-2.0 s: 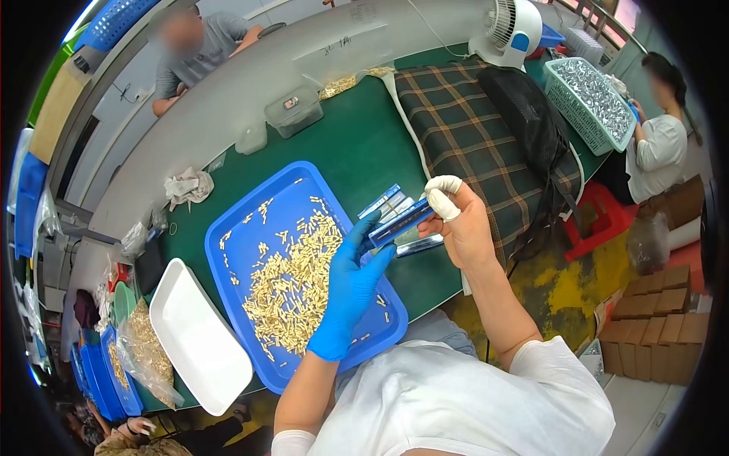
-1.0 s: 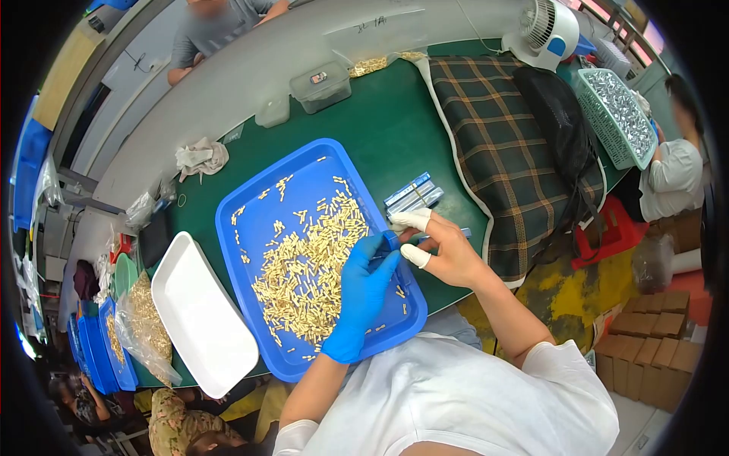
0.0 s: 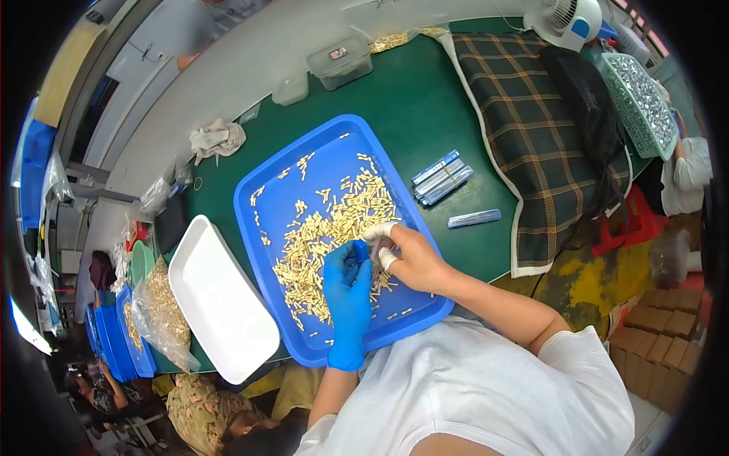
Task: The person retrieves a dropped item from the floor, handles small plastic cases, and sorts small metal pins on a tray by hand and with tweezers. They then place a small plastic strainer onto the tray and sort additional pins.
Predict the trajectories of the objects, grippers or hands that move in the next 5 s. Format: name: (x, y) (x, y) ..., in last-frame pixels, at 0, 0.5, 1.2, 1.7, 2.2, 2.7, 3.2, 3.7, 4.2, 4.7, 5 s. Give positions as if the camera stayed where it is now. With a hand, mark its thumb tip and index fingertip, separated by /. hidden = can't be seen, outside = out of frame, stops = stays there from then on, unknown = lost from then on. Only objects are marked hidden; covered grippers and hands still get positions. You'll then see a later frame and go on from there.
blue plastic case base: (360, 255) (329, 260) (348, 267) (340, 263) (333, 262) (330, 260) (323, 261) (326, 260) (328, 263) (317, 250) (304, 255)
clear plastic case lid: (372, 251) (355, 253) (339, 249) (335, 252) (327, 262) (331, 258) (322, 260) (336, 258) (360, 223) (351, 248) (346, 248)
left hand: (365, 263)/(352, 245) (321, 259)/(323, 241) (348, 262)/(348, 246) (350, 263)/(345, 245) (352, 269)/(322, 245) (351, 267)/(325, 239) (342, 266)/(314, 244) (346, 271)/(320, 242) (331, 268)/(319, 244) (317, 257)/(305, 233) (308, 256)/(293, 239)
right hand: (383, 256)/(370, 236) (389, 238)/(378, 219) (385, 246)/(356, 235) (381, 263)/(359, 246) (370, 282)/(359, 265) (370, 267)/(357, 247) (352, 270)/(343, 251) (355, 259)/(350, 245) (383, 232)/(374, 215) (378, 249)/(369, 231) (379, 247)/(368, 230)

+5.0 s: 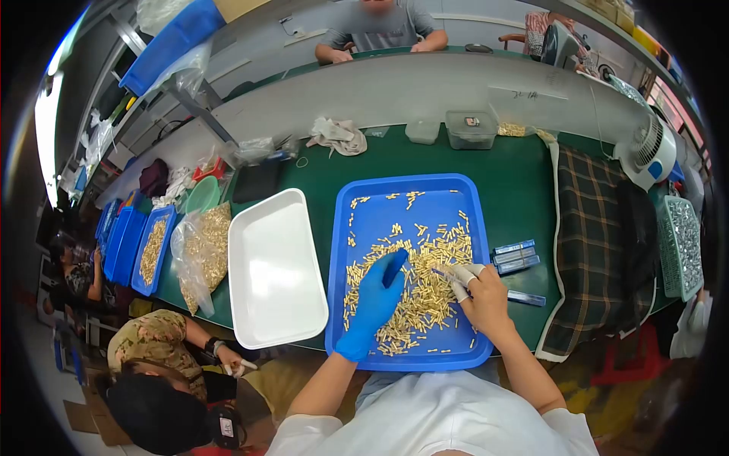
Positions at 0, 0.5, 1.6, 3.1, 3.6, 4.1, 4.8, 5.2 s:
blue plastic case base: (394, 267) (276, 142) (263, 118) (416, 293) (417, 297) (415, 292) (413, 290) (412, 261)
clear plastic case lid: (445, 274) (454, 272) (511, 224) (522, 216) stops
metal tweezers: hidden hidden (296, 124) (472, 288) (462, 285) (471, 278) (497, 247) (509, 232)
small black drill bit: hidden hidden hidden hidden hidden (431, 287) (441, 281) (447, 277)
left hand: (398, 269)/(391, 250) (278, 139)/(275, 142) (278, 113)/(280, 114) (410, 282)/(434, 280) (406, 281)/(427, 279) (433, 292)/(431, 286) (426, 292)/(431, 292) (407, 262)/(415, 259)
right hand: (457, 287)/(456, 270) (463, 279)/(464, 262) (511, 229)/(515, 207) (478, 288)/(469, 281) (466, 285)/(457, 279) (477, 273)/(466, 269) (504, 249)/(500, 232) (449, 292)/(448, 270)

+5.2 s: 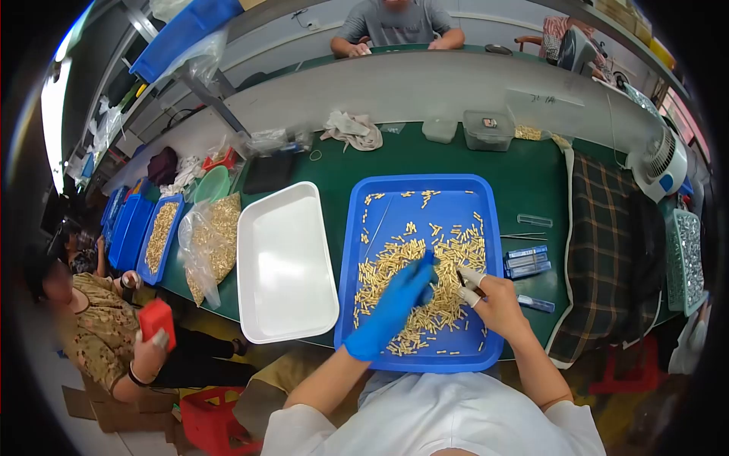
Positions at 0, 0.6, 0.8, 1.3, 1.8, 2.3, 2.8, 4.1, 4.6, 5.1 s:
blue plastic case base: (427, 262) (431, 175) (527, 218) (533, 226) stops
closed blue case with clear lid: (535, 303) (535, 303) (535, 303) (535, 303) (535, 268) stops
small black drill bit: (461, 279) (468, 283) (472, 286) (527, 318) (521, 273) (522, 273) (521, 274) (475, 249) stops
thin metal rod: (377, 228) (377, 228) (377, 228) (383, 218) (389, 207) (397, 192) (352, 175) (349, 211) stops
left hand: (423, 263)/(431, 260) (436, 169)/(437, 166) (525, 212)/(527, 205) (411, 202)/(413, 194) (382, 216)/(382, 214) (390, 197)/(388, 195) (357, 179)/(354, 173) (413, 233)/(413, 228) (408, 235)/(409, 229) (415, 232)/(415, 225)
right hand: (463, 295)/(462, 273) (468, 293)/(471, 276) (472, 296)/(474, 279) (526, 324)/(527, 314) (523, 279)/(521, 272) (525, 280)/(523, 272) (524, 281)/(524, 271) (484, 255)/(485, 245) (480, 258)/(482, 248) (479, 261)/(480, 250)

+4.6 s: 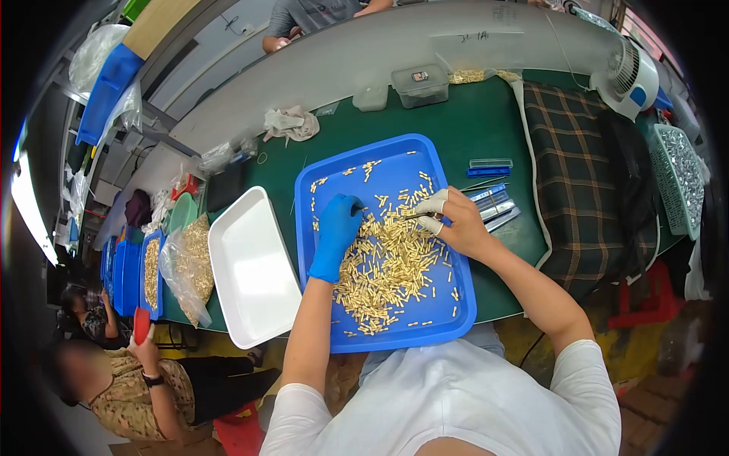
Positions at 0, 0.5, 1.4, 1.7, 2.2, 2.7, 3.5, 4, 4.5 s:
small black drill bit: (411, 217) (413, 218) (415, 224) (415, 225) (412, 229) (407, 231) (419, 207) (405, 237) (408, 228)
small brass pin: hidden hidden (393, 230) (391, 229) (395, 230) (392, 231) (408, 202) (394, 235) (398, 223)
left hand: (356, 212)/(356, 206) (363, 208)/(361, 201) (386, 233)/(383, 216) (389, 233)/(380, 210) (394, 236)/(382, 209) (393, 235)/(380, 207) (355, 219)/(394, 202) (352, 219)/(392, 200) (394, 231)/(394, 207)
right hand: (424, 221)/(422, 210) (424, 224)/(422, 212) (425, 228)/(422, 219) (422, 229)/(422, 221) (416, 236)/(421, 226) (415, 237)/(417, 223) (416, 239)/(415, 236) (418, 229)/(418, 235) (416, 230)/(416, 244)

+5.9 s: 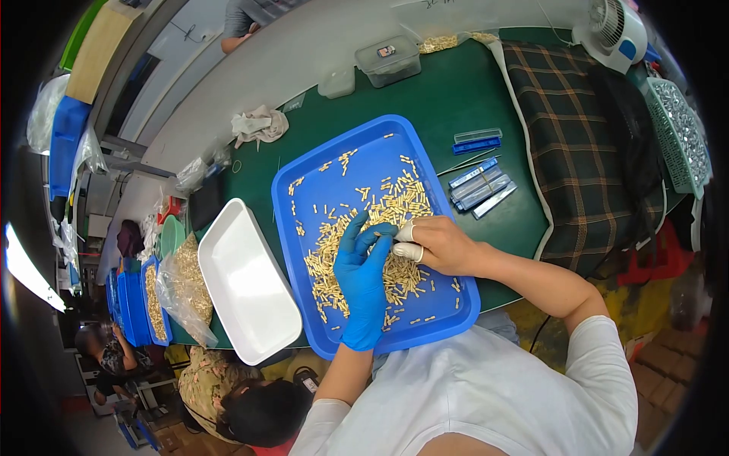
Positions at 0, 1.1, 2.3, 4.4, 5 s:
small black drill bit: (394, 237) (392, 218) (402, 214) (410, 228) (410, 229)
small brass pin: (379, 235) (379, 215) (378, 226) (382, 230) (383, 232)
left hand: (386, 239)/(366, 213) (336, 226)/(366, 197) (370, 233)/(369, 222) (375, 236)/(373, 224) (376, 235)/(376, 223)
right hand: (397, 253)/(399, 242) (404, 221)/(412, 215) (405, 225)/(404, 219) (404, 238)/(399, 226) (406, 234)/(400, 221)

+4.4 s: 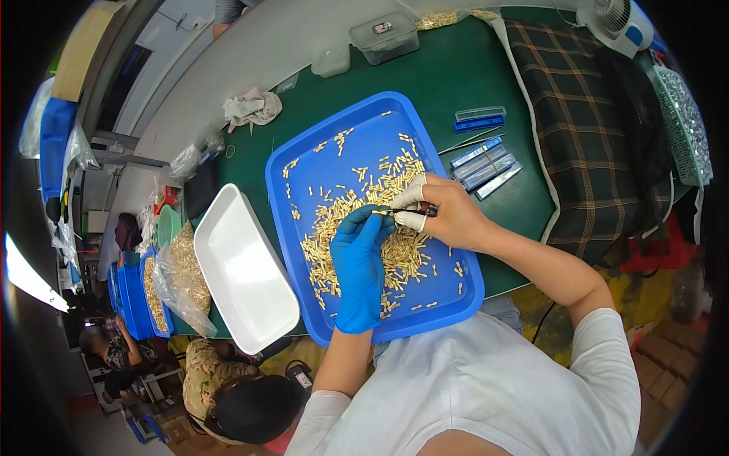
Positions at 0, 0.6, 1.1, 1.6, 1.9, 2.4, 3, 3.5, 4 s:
small black drill bit: (410, 210) (410, 210) (409, 203) (407, 209) (408, 212) (402, 214) (406, 208) (400, 190) (400, 193)
small brass pin: hidden hidden hidden hidden hidden hidden (389, 217) (383, 191) (387, 190)
left hand: (373, 218)/(371, 206) (373, 217)/(373, 205) (371, 219)/(375, 209) (373, 220)/(376, 213) (376, 219)/(379, 212) (378, 223)/(381, 214) (379, 221)/(380, 211) (355, 218)/(361, 186) (322, 217)/(373, 181)
right hand: (404, 220)/(398, 207) (405, 216)/(399, 202) (408, 211)/(402, 198) (407, 213)/(402, 204) (407, 216)/(402, 207) (405, 221)/(400, 209) (405, 218)/(408, 206) (407, 199)/(409, 190) (400, 225)/(403, 223)

